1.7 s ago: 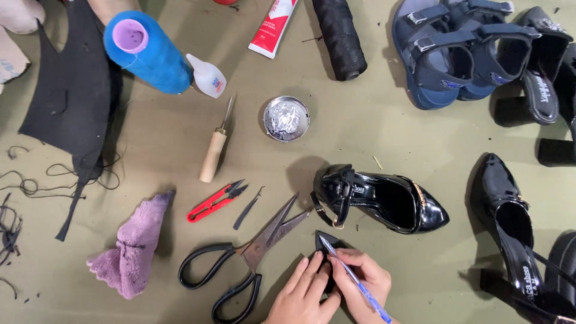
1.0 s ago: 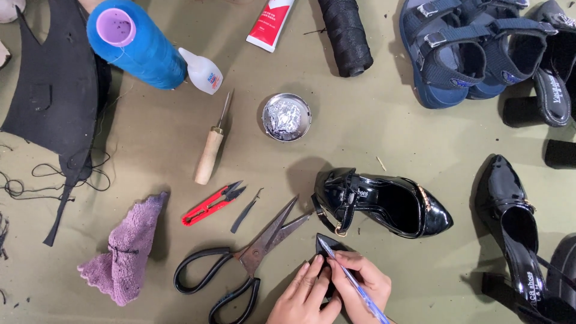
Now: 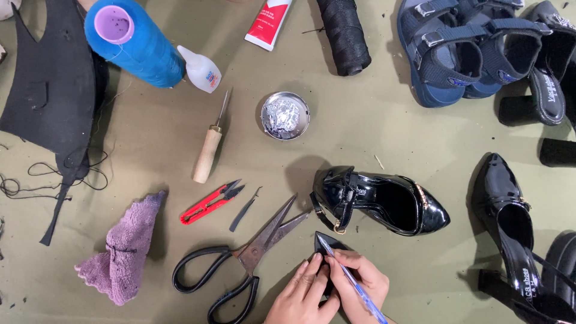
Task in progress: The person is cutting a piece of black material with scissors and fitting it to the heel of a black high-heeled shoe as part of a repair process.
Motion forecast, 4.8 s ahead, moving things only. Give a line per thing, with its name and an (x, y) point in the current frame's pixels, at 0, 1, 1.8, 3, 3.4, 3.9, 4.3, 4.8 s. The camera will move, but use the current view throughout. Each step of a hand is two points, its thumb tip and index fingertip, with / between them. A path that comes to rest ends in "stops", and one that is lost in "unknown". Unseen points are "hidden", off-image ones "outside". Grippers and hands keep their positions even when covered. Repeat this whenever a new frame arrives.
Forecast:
blue ballpoint pen: (354, 282) (352, 283) (349, 282) (395, 266) (399, 266) stops
pointed black sole piece: (326, 257) (326, 257) (327, 257) (339, 265) stops
left hand: (332, 289)/(333, 287) (333, 291)/(336, 288) (334, 292)/(336, 287) (333, 299)/(342, 271) (322, 299)/(340, 272) (337, 298)/(338, 271) stops
right hand: (331, 262)/(334, 261) (331, 263)/(332, 261) (329, 262)/(330, 261) (364, 255)/(369, 256) stops

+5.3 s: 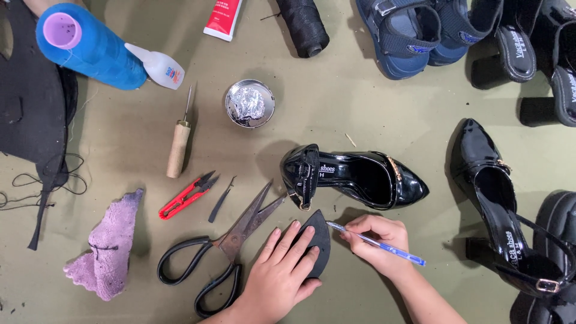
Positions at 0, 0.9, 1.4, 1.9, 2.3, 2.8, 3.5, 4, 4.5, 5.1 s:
blue ballpoint pen: (375, 243) (378, 250) (376, 245) (379, 253) (380, 252) (380, 257) (388, 255) (380, 281) stops
left hand: (319, 278)/(315, 252) (319, 277)/(315, 252) (319, 277)/(315, 252) (319, 277)/(315, 251) (319, 277)/(315, 252) (319, 277)/(315, 251) (322, 277)/(316, 250) (318, 278)/(319, 241) stops
right hand: (343, 234)/(348, 238) (344, 239)/(352, 245) (344, 234)/(350, 240) (346, 241)/(354, 248) (346, 242)/(356, 250) (348, 247)/(357, 254) (356, 247)/(358, 251) (348, 264)/(355, 268) stops

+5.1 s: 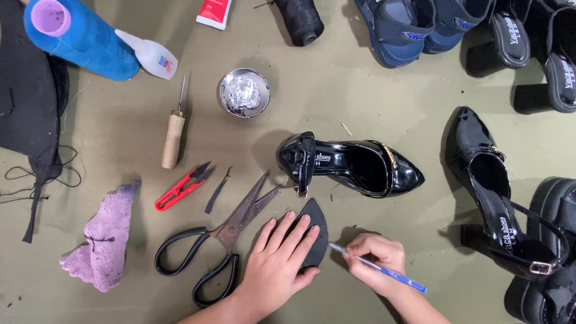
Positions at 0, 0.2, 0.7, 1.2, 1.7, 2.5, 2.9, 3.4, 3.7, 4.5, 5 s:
blue ballpoint pen: (378, 267) (376, 264) (379, 279) (395, 253) (394, 259) (369, 259) (358, 262) (379, 252) stops
glossy black high-heeled shoe: (350, 166) (350, 166) (350, 166) (350, 166) (350, 166) (350, 166) (350, 166) (350, 166) (350, 166) (377, 130) (399, 106)
left hand: (316, 264)/(317, 230) (316, 264)/(317, 229) (316, 265)/(317, 229) (272, 256)/(271, 207) (265, 248)/(260, 198) (268, 245)/(267, 203) (269, 248)/(265, 204) (269, 247)/(268, 206) (269, 246)/(269, 205) (274, 241)/(276, 202) (275, 243)/(280, 206)
right hand: (344, 253)/(353, 260) (345, 250)/(352, 256) (347, 263)/(353, 272) (366, 234)/(372, 238) (365, 236)/(373, 242) (355, 230)/(351, 229) (352, 241)/(342, 232) (405, 247)/(372, 223) (373, 214)/(401, 165) (403, 151)/(404, 146) (404, 150)/(437, 110)

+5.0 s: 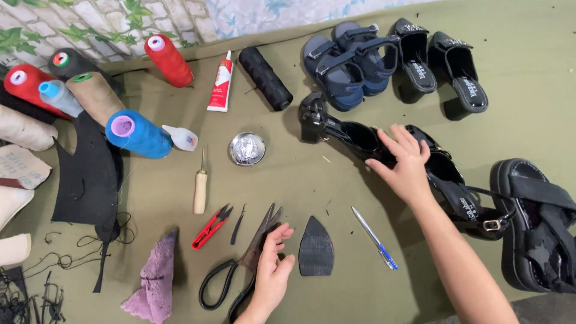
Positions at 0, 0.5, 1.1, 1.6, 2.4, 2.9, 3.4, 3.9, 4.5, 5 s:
pointed black sole piece: (316, 248) (312, 250) (327, 204) (356, 214) (353, 197) (360, 199) (377, 204) (388, 203) (405, 197) (382, 220)
large black-handled scissors: (249, 260) (250, 260) (244, 274) (264, 190) (285, 179) (317, 185) (325, 187) (324, 189) (314, 186) (323, 187)
glossy black high-heeled shoe: (353, 135) (360, 146) stops
left hand: (290, 258)/(288, 227) (239, 294)/(241, 272) (242, 313)/(230, 282) (307, 223)/(287, 177) (298, 207)/(291, 155) (305, 228)/(316, 168) (312, 228)/(324, 171) (302, 226)/(322, 173) (301, 231)/(322, 169) (324, 230)/(324, 170)
right hand: (367, 164)/(381, 133) (307, 240)/(317, 209) (325, 182)/(315, 175) (350, 189)/(352, 179) (361, 163)/(361, 159) (365, 165)/(361, 156) (373, 171)/(366, 170) (380, 175)/(374, 173) (449, 202)/(400, 152) (398, 163)/(352, 157)

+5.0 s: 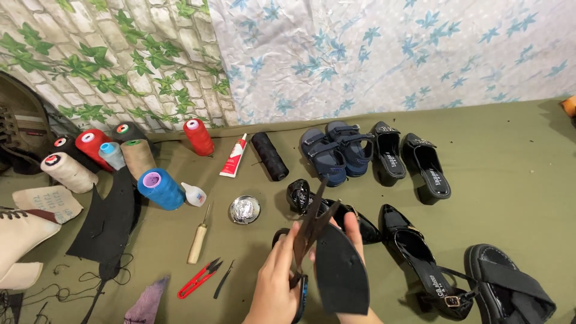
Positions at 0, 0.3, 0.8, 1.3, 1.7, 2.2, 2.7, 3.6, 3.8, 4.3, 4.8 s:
pointed black sole piece: (341, 271) (347, 264) (376, 254) (373, 248) (380, 251) (391, 245) (396, 240) (403, 242) (405, 241) (408, 239) (391, 224)
large black-handled scissors: (301, 243) (300, 243) (311, 248) (308, 244) (309, 246) (311, 248) (313, 251) (318, 251) (317, 251) (319, 252) (287, 260)
left hand: (293, 276)/(295, 221) (295, 276)/(294, 223) (303, 282)/(302, 228) (303, 279)/(297, 224) (298, 278)/(301, 226) (297, 282)/(304, 228) (291, 282)/(300, 228) (304, 286)/(312, 232) (298, 285)/(311, 233) (296, 281)/(312, 235) (283, 255)/(302, 235)
right hand: (353, 222)/(319, 215) (323, 272)/(302, 221) (351, 250)/(352, 223) (345, 242)/(347, 216) (350, 241)/(346, 218) (358, 237)/(360, 227) (354, 237)/(360, 218) (361, 235)/(360, 221) (363, 235)/(360, 219) (367, 236)/(363, 221) (360, 227)/(358, 218)

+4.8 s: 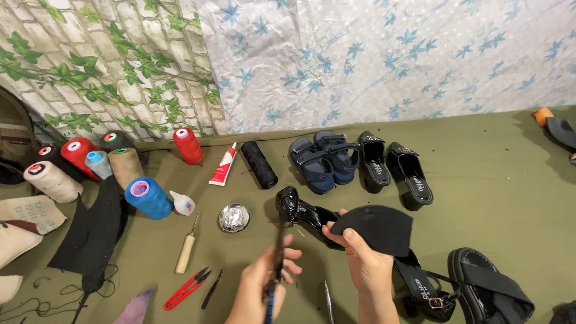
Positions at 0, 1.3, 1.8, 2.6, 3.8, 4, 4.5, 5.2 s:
pointed black sole piece: (375, 229) (359, 228) (357, 225) (367, 234) (380, 236) (375, 237) (375, 238) (385, 241)
large black-handled scissors: (276, 266) (258, 256) (280, 243) (299, 251) (307, 257) (301, 253) (303, 256) (310, 260)
left hand: (272, 262)/(291, 241) (256, 269)/(269, 228) (279, 275)/(273, 224) (281, 287)/(289, 232) (285, 291)/(297, 239) (285, 290)/(291, 233) (287, 293)/(294, 236) (293, 293)/(301, 242)
right hand: (347, 232)/(345, 223) (347, 235)/(345, 212) (345, 231)/(351, 209) (339, 234)/(343, 218) (349, 238)/(346, 227) (346, 238)/(344, 226) (344, 237)/(344, 225) (352, 242)/(353, 230)

